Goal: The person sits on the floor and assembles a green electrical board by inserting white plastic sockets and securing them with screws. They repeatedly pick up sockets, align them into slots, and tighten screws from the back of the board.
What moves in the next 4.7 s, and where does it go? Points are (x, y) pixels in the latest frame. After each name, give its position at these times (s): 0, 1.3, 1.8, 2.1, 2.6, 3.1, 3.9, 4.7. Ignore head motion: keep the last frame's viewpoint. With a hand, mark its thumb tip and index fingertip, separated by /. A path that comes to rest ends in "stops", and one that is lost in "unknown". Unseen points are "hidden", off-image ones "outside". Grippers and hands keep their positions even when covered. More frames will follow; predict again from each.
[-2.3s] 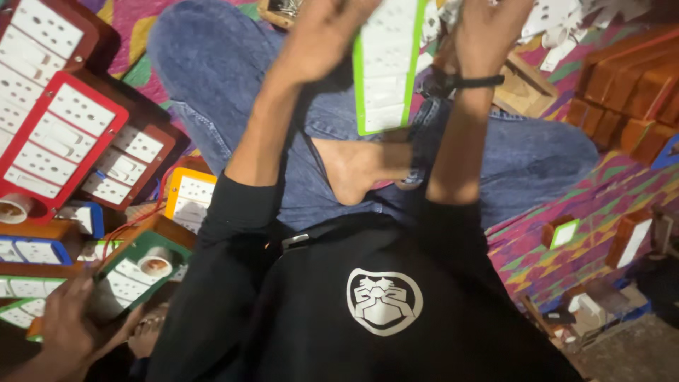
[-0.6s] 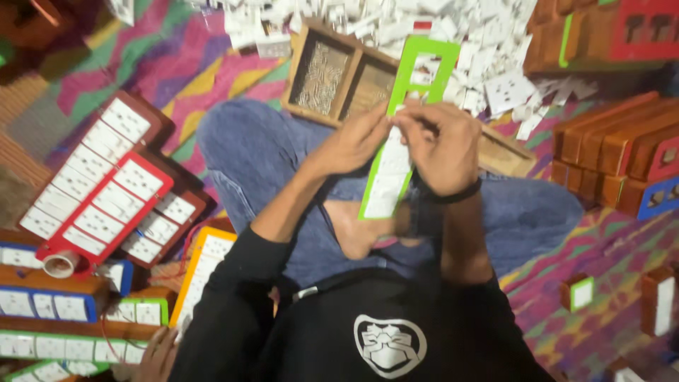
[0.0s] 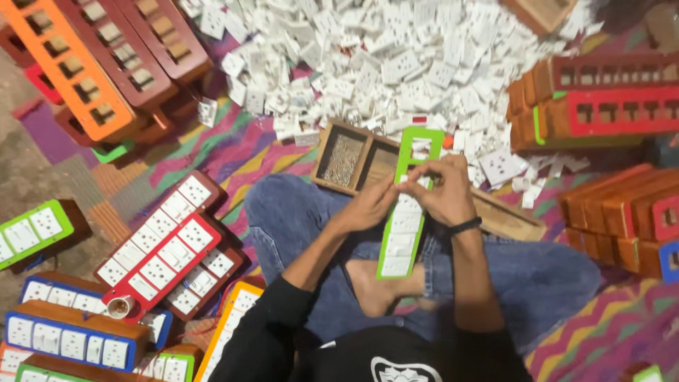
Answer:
green electrical board panel: (408, 204) hidden hidden hidden (438, 205) (399, 183) (416, 183) (422, 182)
right hand: (403, 186)/(418, 177) (452, 199)/(463, 193) (434, 150)/(443, 143) (434, 183)/(443, 176) (443, 186)/(452, 182) (406, 173)/(411, 161) (441, 176)/(434, 171) (449, 176)/(443, 174)

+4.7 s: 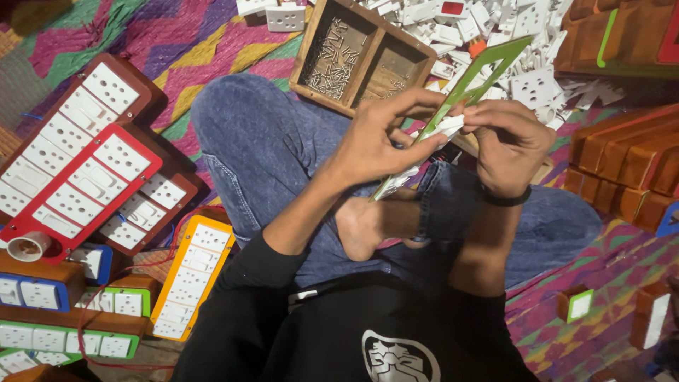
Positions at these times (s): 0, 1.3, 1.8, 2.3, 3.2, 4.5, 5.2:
green electrical board panel: (443, 125) (324, 103) (346, 104) (341, 107) (343, 119) (357, 98) (401, 92)
left hand: (441, 139)/(449, 98) (306, 56)/(357, 49) (344, 59)/(384, 61) (351, 44)/(383, 18) (342, 59)/(385, 54) (324, 39)/(352, 38) (403, 79)/(408, 35)
right hand: (476, 118)/(471, 115) (394, 86)/(395, 80) (381, 103)/(376, 98) (364, 110)/(372, 89) (365, 116)/(370, 104) (445, 49)/(446, 19) (439, 56)/(453, 46)

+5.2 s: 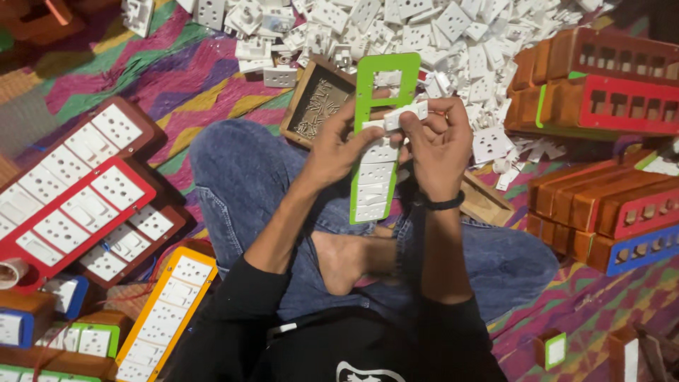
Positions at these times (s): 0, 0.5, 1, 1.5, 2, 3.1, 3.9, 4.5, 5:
green electrical board panel: (380, 143) (345, 115) (317, 116) (375, 154) (374, 155) (284, 122) (307, 127) (370, 157) (369, 155)
white plastic switch module: (406, 115) (342, 92) (308, 86) (377, 127) (377, 131) (270, 87) (300, 95) (378, 134) (377, 134)
left hand: (381, 133)/(385, 98) (323, 96)/(332, 80) (281, 85)/(298, 58) (361, 123)/(375, 112) (369, 129)/(380, 129) (250, 85)/(276, 75) (270, 90)/(289, 85) (364, 140)/(372, 123) (368, 139)/(374, 117)
right hand: (410, 116)/(422, 109) (377, 94)/(381, 90) (317, 112)/(317, 94) (415, 148)/(424, 135) (379, 129)/(384, 122) (362, 150)/(364, 132) (351, 144)/(355, 142) (376, 135)/(377, 127) (381, 132)/(392, 128)

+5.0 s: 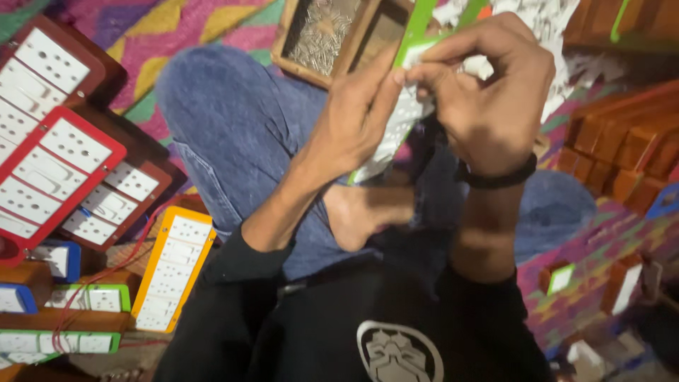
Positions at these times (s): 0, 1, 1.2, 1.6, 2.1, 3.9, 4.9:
green electrical board panel: (403, 95) (309, 90) (314, 93) (332, 101) (336, 99) (344, 70) (290, 58)
white plastic switch module: (416, 64) (299, 50) (316, 61) (338, 87) (342, 85) (347, 30) (278, 30)
left hand: (403, 71)/(412, 36) (272, 21)/outside (288, 26)/(341, 6) (329, 46)/(377, 44) (342, 48)/(382, 36) outside outside
right hand: (423, 61)/(441, 54) (368, 69)/(372, 65) (387, 60)/(392, 54) (385, 78)/(376, 72) (367, 79)/(370, 65) outside (308, 30)/(310, 20)

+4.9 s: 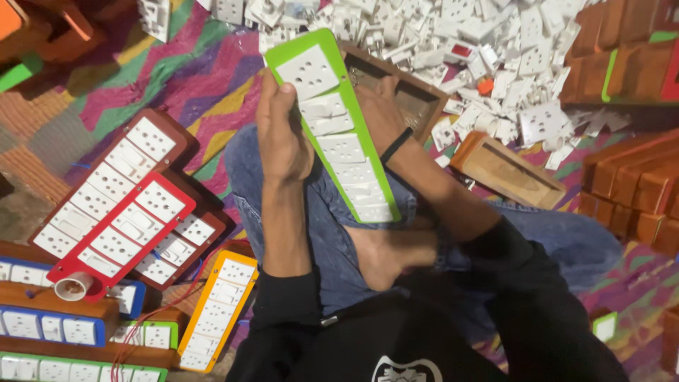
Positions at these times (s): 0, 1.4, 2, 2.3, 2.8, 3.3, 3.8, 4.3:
green electrical board panel: (333, 133) (398, 153) (347, 166) (343, 175) (351, 176) (348, 178) stops
white plastic switch module: (325, 114) (397, 140) (341, 150) (344, 162) (351, 169) (348, 170) (348, 171) (343, 173)
white plastic five-hole socket: (309, 72) (401, 99) (337, 110) (340, 128) (349, 134) (346, 136) (345, 137) (336, 138)
left hand: (291, 87)/(296, 53) (378, 122)/(383, 84) (322, 103)/(350, 73) (329, 109)/(371, 87) (326, 110)/(381, 90) (327, 103)/(382, 87) (328, 100)/(387, 84) (332, 104)/(384, 101)
right hand: (344, 107)/(345, 99) (386, 116)/(410, 111) (388, 141)/(386, 136) (394, 141)/(392, 136) (397, 132)/(401, 123) (379, 126)/(379, 111) (357, 149)/(369, 131) (349, 154)/(362, 133)

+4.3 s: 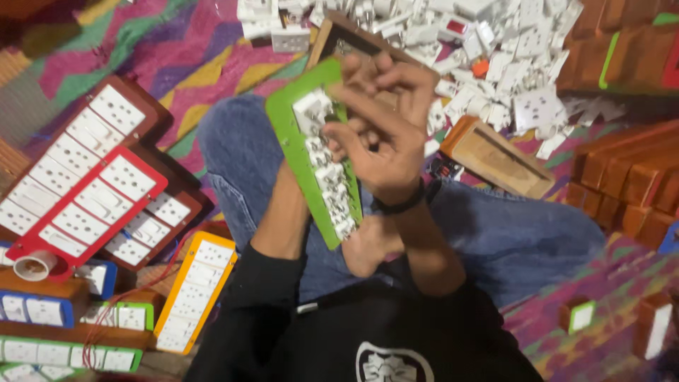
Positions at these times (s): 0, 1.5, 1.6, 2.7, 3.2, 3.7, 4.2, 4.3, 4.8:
green electrical board panel: (320, 157) (345, 109) (346, 107) (337, 109) (347, 122) (328, 143) (335, 140) stops
white plastic switch module: (319, 149) (345, 91) (346, 89) (336, 90) (344, 100) (326, 122) (338, 114) stops
white plastic five-hole socket: (312, 110) (324, 48) (326, 46) (316, 52) (326, 66) (335, 73) (348, 66) stops
left hand: (308, 72)/(364, 71) (336, 59)/(309, 24) (338, 59)/(309, 23) (338, 58)/(310, 31) (339, 66)/(320, 40) (317, 66)/(344, 71) (326, 63)/(365, 62) (327, 62)/(367, 55) (330, 61)/(366, 70)
right hand: (324, 127)/(338, 103) (389, 53)/(392, 41) (391, 50)/(397, 38) (351, 66)/(339, 45) (364, 95)/(349, 70) (379, 132)/(382, 127) (382, 126)/(379, 119) (389, 117)/(384, 112) (402, 74)/(398, 68)

